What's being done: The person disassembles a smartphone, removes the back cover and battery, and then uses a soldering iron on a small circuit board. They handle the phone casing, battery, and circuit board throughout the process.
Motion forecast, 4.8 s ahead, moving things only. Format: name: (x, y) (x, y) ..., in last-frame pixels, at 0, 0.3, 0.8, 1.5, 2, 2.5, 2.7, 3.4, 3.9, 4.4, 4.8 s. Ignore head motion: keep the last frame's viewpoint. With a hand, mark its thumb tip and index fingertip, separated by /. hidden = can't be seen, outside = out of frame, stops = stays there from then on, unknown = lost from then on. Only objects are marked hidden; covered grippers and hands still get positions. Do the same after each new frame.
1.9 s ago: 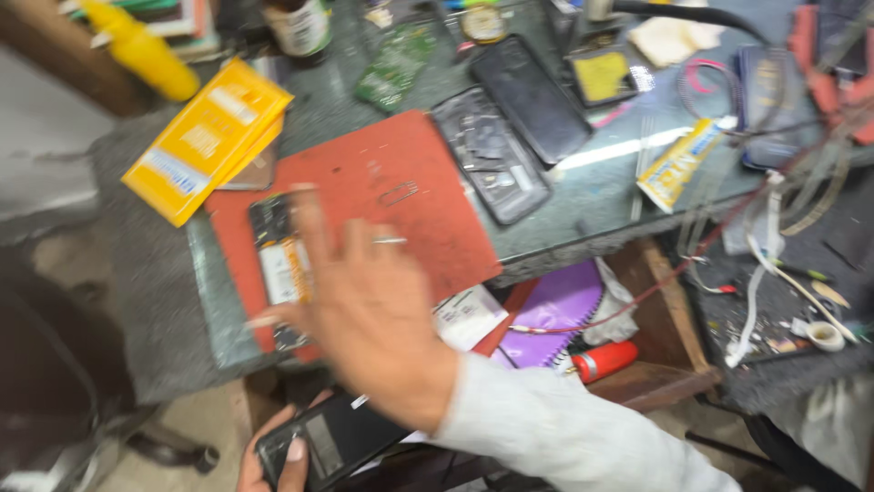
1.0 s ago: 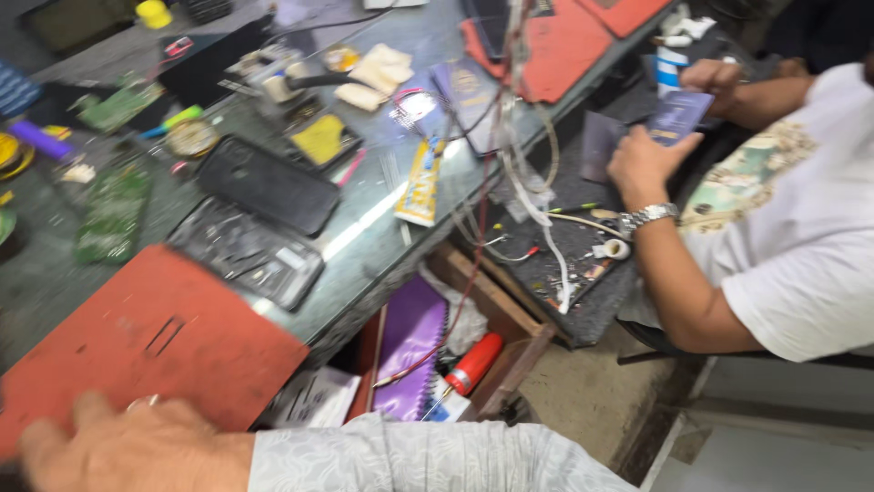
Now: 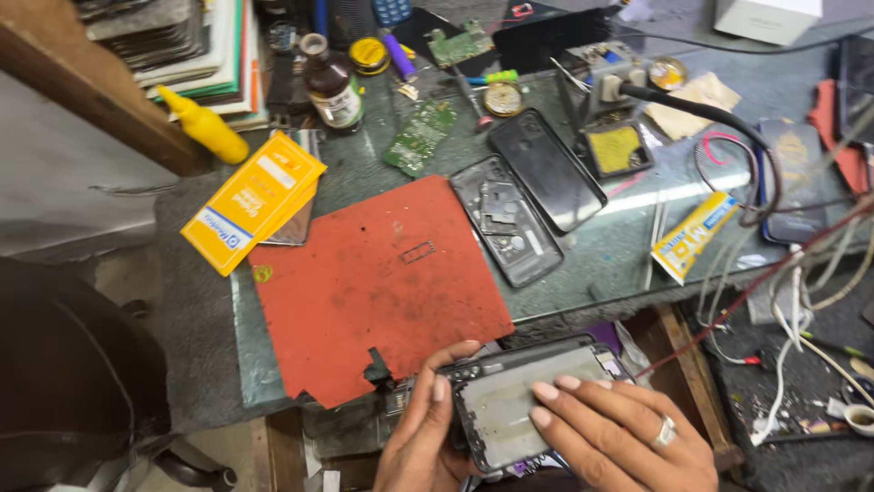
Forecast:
smartphone body with battery: (535, 407) (529, 397) (522, 389) (516, 412) (519, 414) (523, 398) (515, 394) (535, 393) (542, 383) (543, 405) (513, 417)
glossy black phone back cover: (533, 353) (524, 347) (515, 346) (515, 386) (519, 406) (523, 393) (515, 390) (535, 390) (543, 379) (543, 400) (513, 413)
left hand: (432, 376)/(472, 345) (429, 372)/(481, 346) (466, 388)/(483, 348) (462, 410)/(478, 383) (499, 430)/(493, 402) (497, 404)/(498, 385) (496, 400)/(495, 381) (510, 403)/(514, 389) (535, 408)/(546, 390) (502, 406)/(494, 386) (473, 417)/(476, 398)
right hand: (559, 435)/(542, 403) (555, 425)/(532, 397) (544, 428)/(513, 389) (579, 397)/(573, 359) (578, 405)/(574, 386) (570, 396)/(568, 381) (563, 401)/(552, 380) (561, 401)/(559, 374) (588, 412)/(572, 393) (607, 418)/(593, 387) (588, 421)/(577, 401)

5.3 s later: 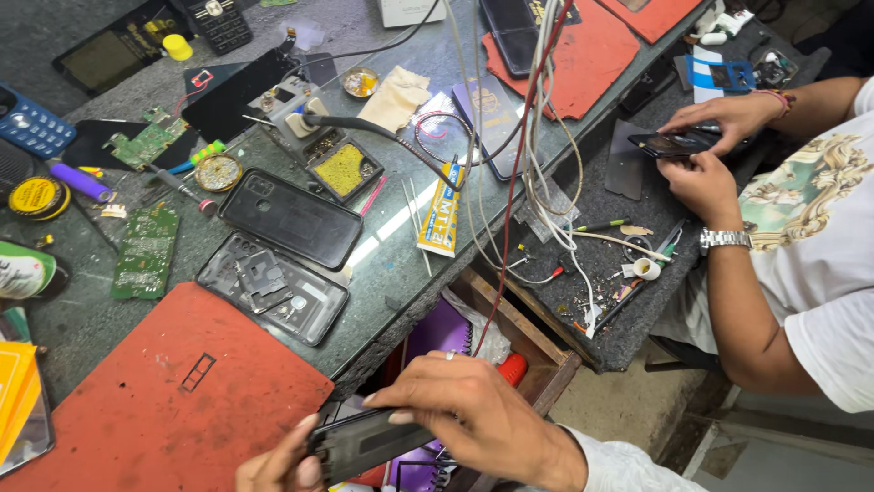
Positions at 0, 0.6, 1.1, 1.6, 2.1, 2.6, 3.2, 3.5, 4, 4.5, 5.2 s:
smartphone body with battery: (376, 443) (362, 463) (374, 458) (344, 439) (348, 435) (226, 432) (207, 435) (158, 476) (153, 468) (189, 491) (259, 425)
glossy black phone back cover: (366, 420) (362, 459) (374, 456) (343, 436) (347, 431) (225, 429) (206, 433) (156, 473) (151, 466) (186, 487) (257, 422)
left hand: (320, 450)/(311, 425) (347, 463)/(346, 459) (374, 463)/(369, 447) (306, 481)/(300, 453) (325, 463)/(315, 438) (208, 458)/(201, 437) (191, 464)/(161, 443) outside/(114, 483) (141, 483)/(122, 483) outside (213, 486)/(187, 464)
right hand: (407, 417)/(374, 404) (423, 446)/(385, 435) (414, 449)/(377, 444) (405, 404)/(376, 390) (385, 408)/(362, 407) (280, 403)/(218, 412) (266, 402)/(213, 404) (216, 445)/(160, 445) (208, 441)/(150, 453) (244, 451)/(221, 430) (326, 367)/(318, 352)

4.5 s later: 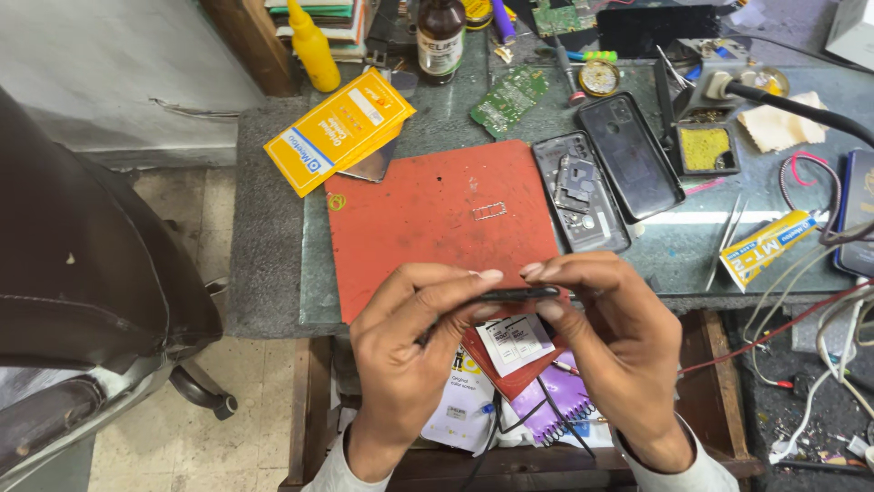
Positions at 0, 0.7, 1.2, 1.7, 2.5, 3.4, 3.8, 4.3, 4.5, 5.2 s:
smartphone body with battery: (503, 297) (560, 295) (528, 290) (517, 294) hidden hidden (575, 322) (519, 297) (509, 296) hidden
glossy black phone back cover: (503, 292) (560, 291) (528, 286) (517, 291) (553, 334) (575, 328) (575, 316) (519, 295) (509, 294) (482, 333)
left hand: (483, 304)/(487, 274) (502, 306)/(517, 278) (486, 294)/(486, 270) (446, 297)/(445, 279) (525, 361)/(521, 301) (546, 337)/(568, 315) (550, 331)/(557, 293) (493, 308)/(497, 274) (487, 308)/(486, 274) (416, 375)/(427, 341)
right hand: (545, 303)/(548, 276) (629, 297)/(635, 282) (572, 303)/(573, 275) (570, 304)/(571, 280) (594, 332)/(583, 307) (597, 335)/(596, 311) (625, 322)/(631, 309) (552, 314)/(560, 286) (549, 311)/(561, 282) (549, 352)/(582, 320)

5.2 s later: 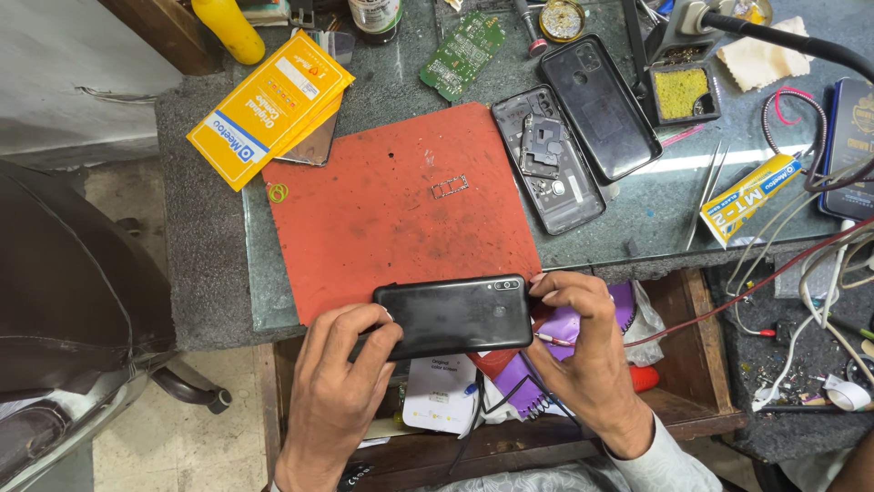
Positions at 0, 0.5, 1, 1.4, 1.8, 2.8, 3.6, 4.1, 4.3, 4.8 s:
glossy black phone back cover: (452, 317) (449, 318) (452, 316) (449, 317) (448, 317) (455, 315) (444, 296) (421, 289) (409, 293) (414, 301)
grey open phone housing: (548, 160) (548, 160) (548, 160) (548, 160) (548, 160) (548, 160) (548, 184) (543, 207) (537, 207) (536, 208)
small black motherboard cover plate: (542, 146) (542, 146) (542, 146) (542, 146) (542, 146) (542, 146) (545, 172) (544, 193) (540, 196) (539, 198)
left hand: (388, 365)/(394, 332) (391, 346)/(399, 328) (390, 360)/(395, 321) (390, 354)/(398, 316) (389, 353)/(401, 314) (423, 329)/(455, 281) (453, 335)/(440, 266) (441, 322)/(380, 234) (443, 326)/(364, 246) (402, 310)/(391, 285)
right hand: (524, 328)/(554, 295) (526, 334)/(531, 306) (536, 334)/(517, 301) (520, 336)/(501, 309) (518, 335)/(498, 313) (591, 257)/(586, 226) (583, 264)/(579, 248) (556, 302)/(541, 271) (519, 301)/(508, 269) (523, 294)/(528, 268)

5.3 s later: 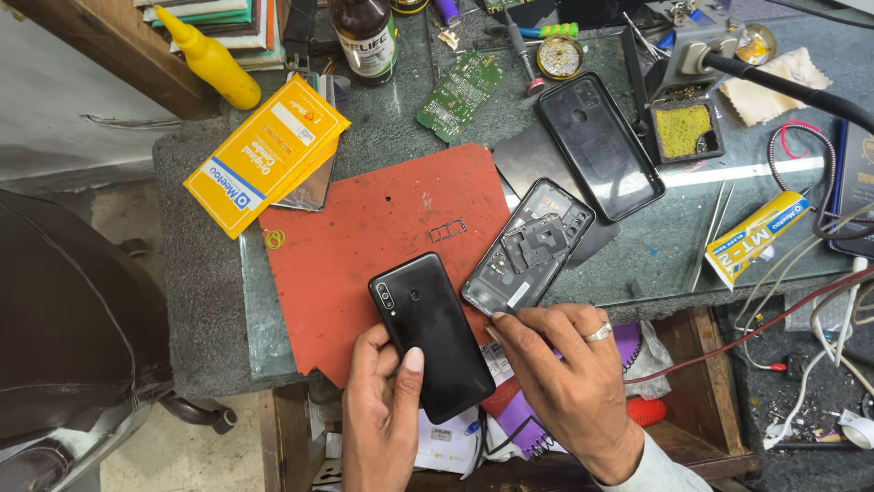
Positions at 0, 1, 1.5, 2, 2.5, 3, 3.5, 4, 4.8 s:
small black motherboard cover plate: (534, 242) (537, 240) (537, 240) (540, 244) (540, 249) (566, 227) (578, 217) (616, 196) (602, 197)
right hand: (498, 336)/(499, 314) (512, 296)/(522, 270) (518, 298)/(516, 275) (547, 269)/(565, 203) (551, 260)/(567, 215) (604, 229)/(594, 207) (617, 221)/(610, 198) (649, 213)/(651, 182) (630, 224)/(629, 186)

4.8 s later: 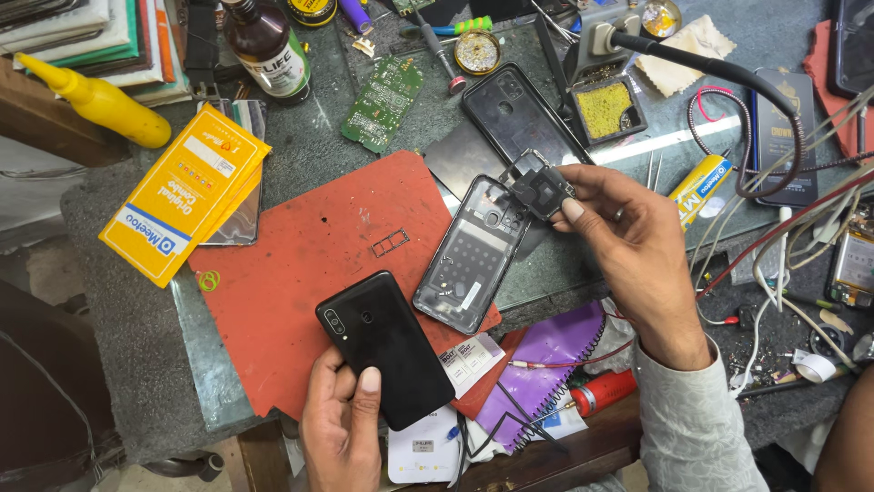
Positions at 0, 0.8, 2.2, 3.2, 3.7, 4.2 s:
glossy black phone back cover: (385, 350) (384, 350) (379, 351) (384, 344) (390, 348) (413, 329)
small black motherboard cover plate: (537, 184) (533, 215) (508, 177) stops
left hand: (369, 373)/(362, 339) (368, 374)/(362, 340) (366, 374)/(360, 341) (371, 366)/(371, 337) (370, 375)/(376, 344) (389, 392)/(358, 340)
right hand: (566, 207)/(560, 170) (568, 207)/(556, 198) (555, 166)/(557, 142) (537, 247)/(545, 240) (451, 412)/(431, 352) (464, 386)/(457, 343)

